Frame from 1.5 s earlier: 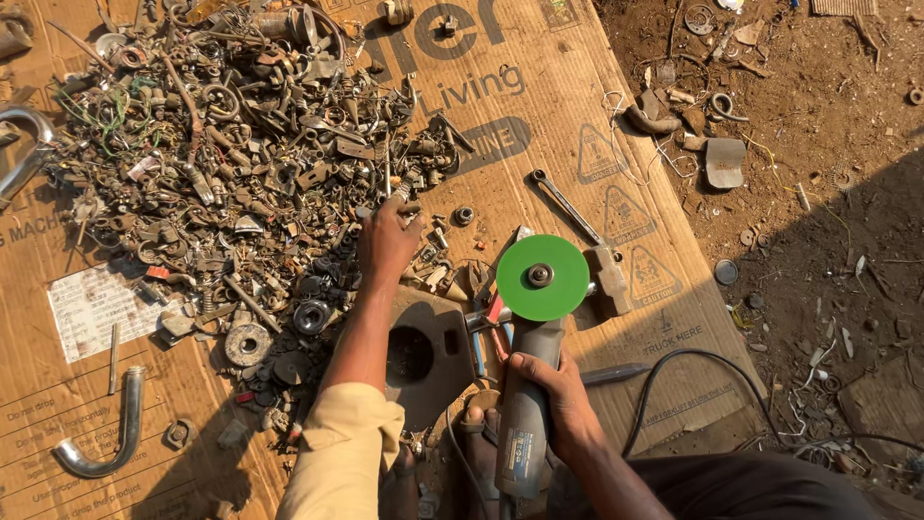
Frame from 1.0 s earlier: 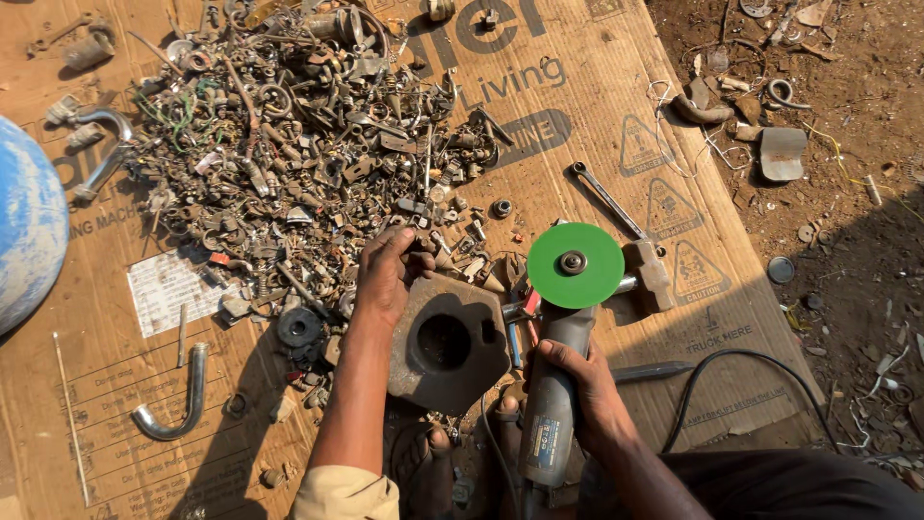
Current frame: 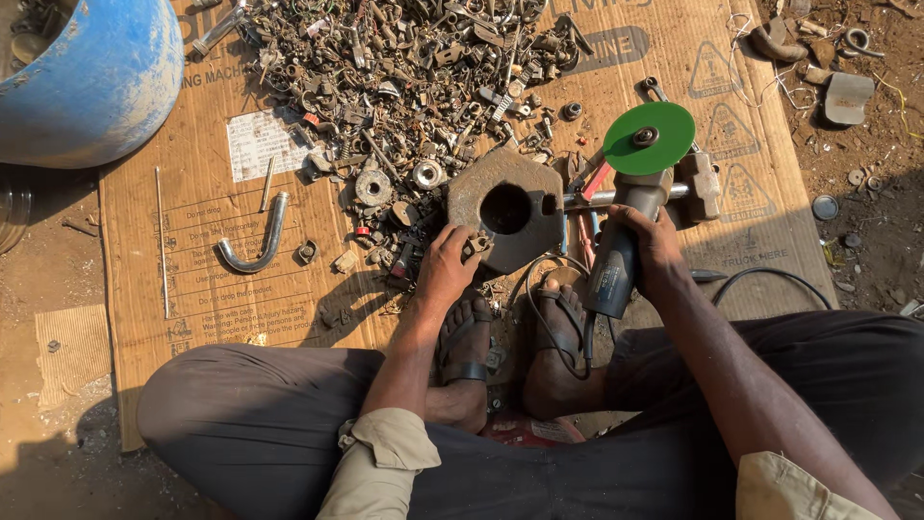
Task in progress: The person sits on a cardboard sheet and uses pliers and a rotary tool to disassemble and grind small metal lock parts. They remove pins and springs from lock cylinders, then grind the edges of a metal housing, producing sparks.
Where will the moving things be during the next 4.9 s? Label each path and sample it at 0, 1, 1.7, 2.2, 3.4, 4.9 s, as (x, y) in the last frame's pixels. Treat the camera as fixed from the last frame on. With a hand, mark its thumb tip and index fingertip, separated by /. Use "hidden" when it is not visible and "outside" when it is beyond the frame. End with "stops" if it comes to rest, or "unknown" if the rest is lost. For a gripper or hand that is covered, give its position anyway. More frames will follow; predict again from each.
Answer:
angle grinder with green disc: (631, 214) (680, 195) (738, 217) (735, 225) (755, 242) (755, 242)
small rusty metal lock part with bolt: (478, 244) (487, 222) (475, 223) (466, 224) (507, 260) (453, 224)
left hand: (478, 257)/(469, 233) (661, 304)/(620, 227) (494, 235)/(484, 215) (465, 238)/(465, 214) (493, 263)/(494, 249) (449, 209)/(443, 209)
right hand: (615, 211)/(626, 205) (674, 191)/(650, 202) (704, 219)/(727, 221) (704, 227)/(760, 243) (519, 279)/(510, 248) (579, 233)/(595, 220)

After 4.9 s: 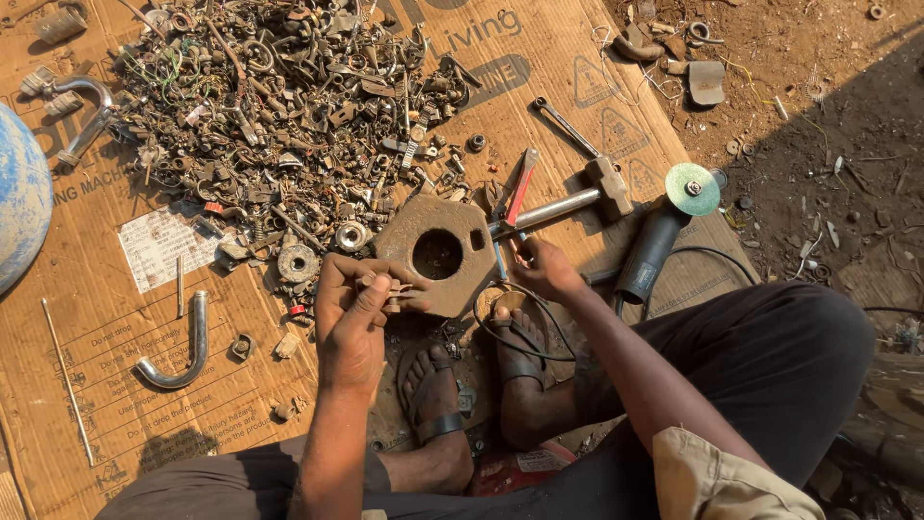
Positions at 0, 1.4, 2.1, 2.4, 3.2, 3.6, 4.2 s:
small rusty metal lock part with bolt: (391, 295) (360, 314) hidden hidden hidden hidden (418, 371)
blue-handled pliers: (501, 231) (580, 251) (470, 409) (481, 392) (473, 395) (476, 404) (505, 352)
left hand: (382, 280)/(376, 281) (343, 296)/(374, 286) (378, 368)/(372, 326) (393, 384)/(392, 325) (397, 371)/(405, 321) (438, 352)/(432, 315) (394, 317)/(453, 327)
right hand: (508, 265)/(519, 249) (600, 280)/(570, 248) (502, 484)/(459, 426) (522, 475)/(487, 409) (493, 464)/(472, 409) (484, 484)/(453, 423) (509, 362)/(498, 316)

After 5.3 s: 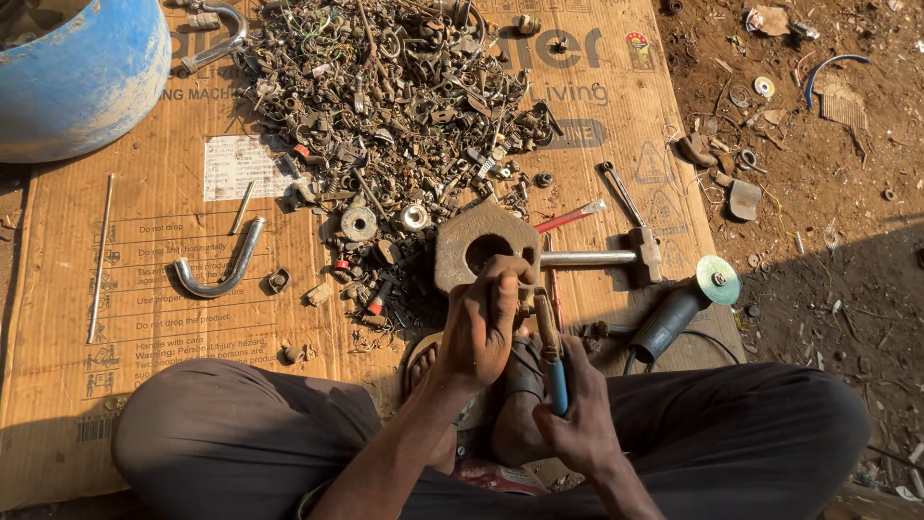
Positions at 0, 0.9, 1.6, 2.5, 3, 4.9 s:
small rusty metal lock part with bolt: (523, 300) hidden (539, 335) (523, 327) hidden hidden
blue-handled pliers: (552, 351) (582, 353) (596, 362) (556, 354) (538, 325) hidden
left hand: (521, 284)/(536, 284) (544, 331)/(569, 300) (516, 295)/(534, 273) (535, 316)/(530, 313) (533, 315)/(534, 260) (563, 263)/(540, 218)
right hand: (551, 414)/(558, 343) (574, 439)/(554, 394) (589, 371)/(612, 324) (557, 373)/(565, 311) (535, 386)/(518, 332) (583, 380)/(571, 334)

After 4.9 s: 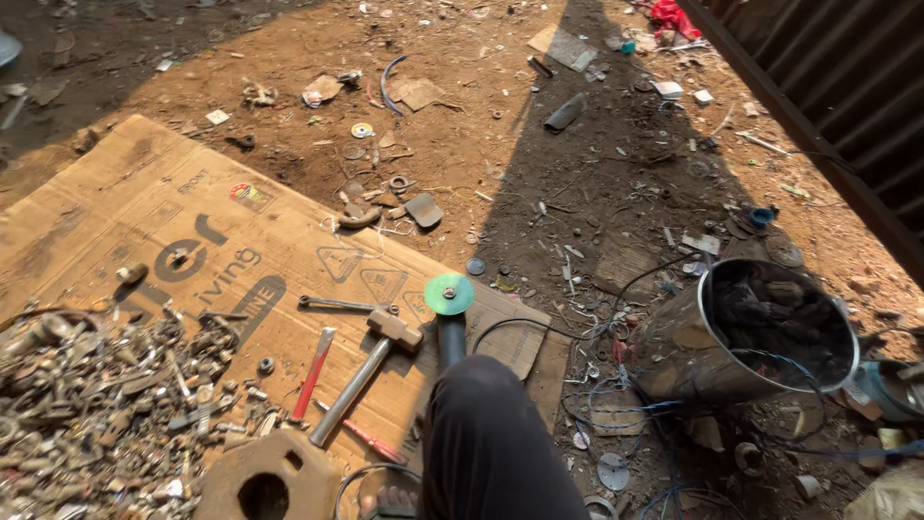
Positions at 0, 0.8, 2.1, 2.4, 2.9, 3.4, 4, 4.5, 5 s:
blue-handled pliers: hidden outside (353, 489) outside (351, 482) outside (348, 453) (371, 390) (350, 417)
left hand: (273, 495)/(229, 469) outside outside outside outside/(257, 511) outside/(249, 519) outside outside outside/(254, 512)
right hand: outside/(365, 511) outside/(337, 505) (397, 514)/(363, 482) outside/(339, 490) (391, 498)/(353, 463) outside/(332, 518) (393, 510)/(364, 488) (411, 431)/(369, 398) (385, 460)/(342, 424)

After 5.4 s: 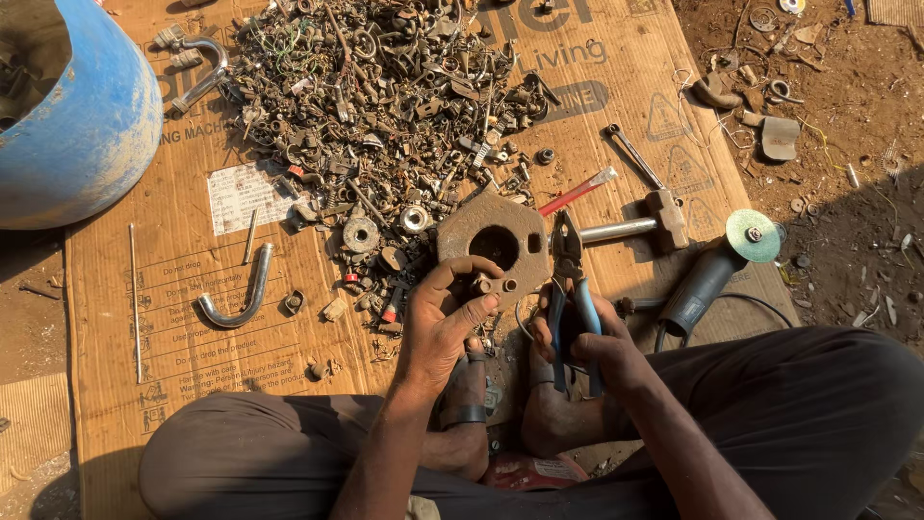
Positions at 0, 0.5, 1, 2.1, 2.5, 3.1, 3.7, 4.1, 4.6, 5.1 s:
small rusty metal lock part with bolt: (492, 286) (465, 280) (459, 299) (470, 280) (524, 297) (527, 294) (524, 300) (531, 296) (531, 301) (577, 335)
blue-handled pliers: (570, 285) (542, 315) (516, 361) (579, 253) (549, 191) stops
left hand: (497, 297)/(496, 278) (469, 275)/(468, 262) (455, 269)/(462, 270) (457, 266)/(470, 256) (524, 292)/(534, 283) (516, 284)/(525, 276) (523, 293)/(524, 286) (521, 291)/(521, 285) (527, 298)/(523, 287) (559, 343)/(557, 324)
right hand: (578, 349)/(541, 301) (571, 378)/(520, 341) (555, 406)/(491, 365) (569, 283)/(589, 251) (549, 293)/(539, 301) (538, 315)/(550, 283) (529, 312)/(524, 298) (528, 311)/(527, 305) (541, 316)/(531, 288) (566, 355)/(568, 323)

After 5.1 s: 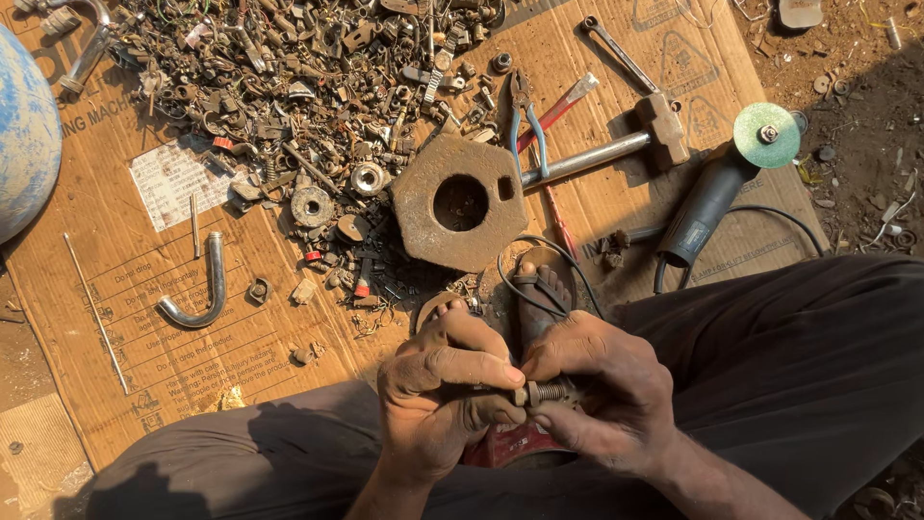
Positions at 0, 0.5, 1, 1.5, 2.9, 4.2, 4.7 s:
small rusty metal lock part with bolt: (541, 393) (556, 346) (542, 325) (529, 320) (518, 335) (473, 328) (480, 332)
left hand: (514, 416)/(513, 384) (527, 369)/(513, 336) (517, 344)/(499, 313) (523, 327)/(503, 299) (495, 335)/(494, 336) (464, 331)/(464, 323) (473, 346)/(464, 333)
right hand: (530, 415)/(533, 369) (543, 371)/(545, 339) (531, 346)/(532, 320) (521, 334)/(528, 312) (514, 357)/(515, 332) (467, 351)/(472, 323) (486, 343)/(490, 327)

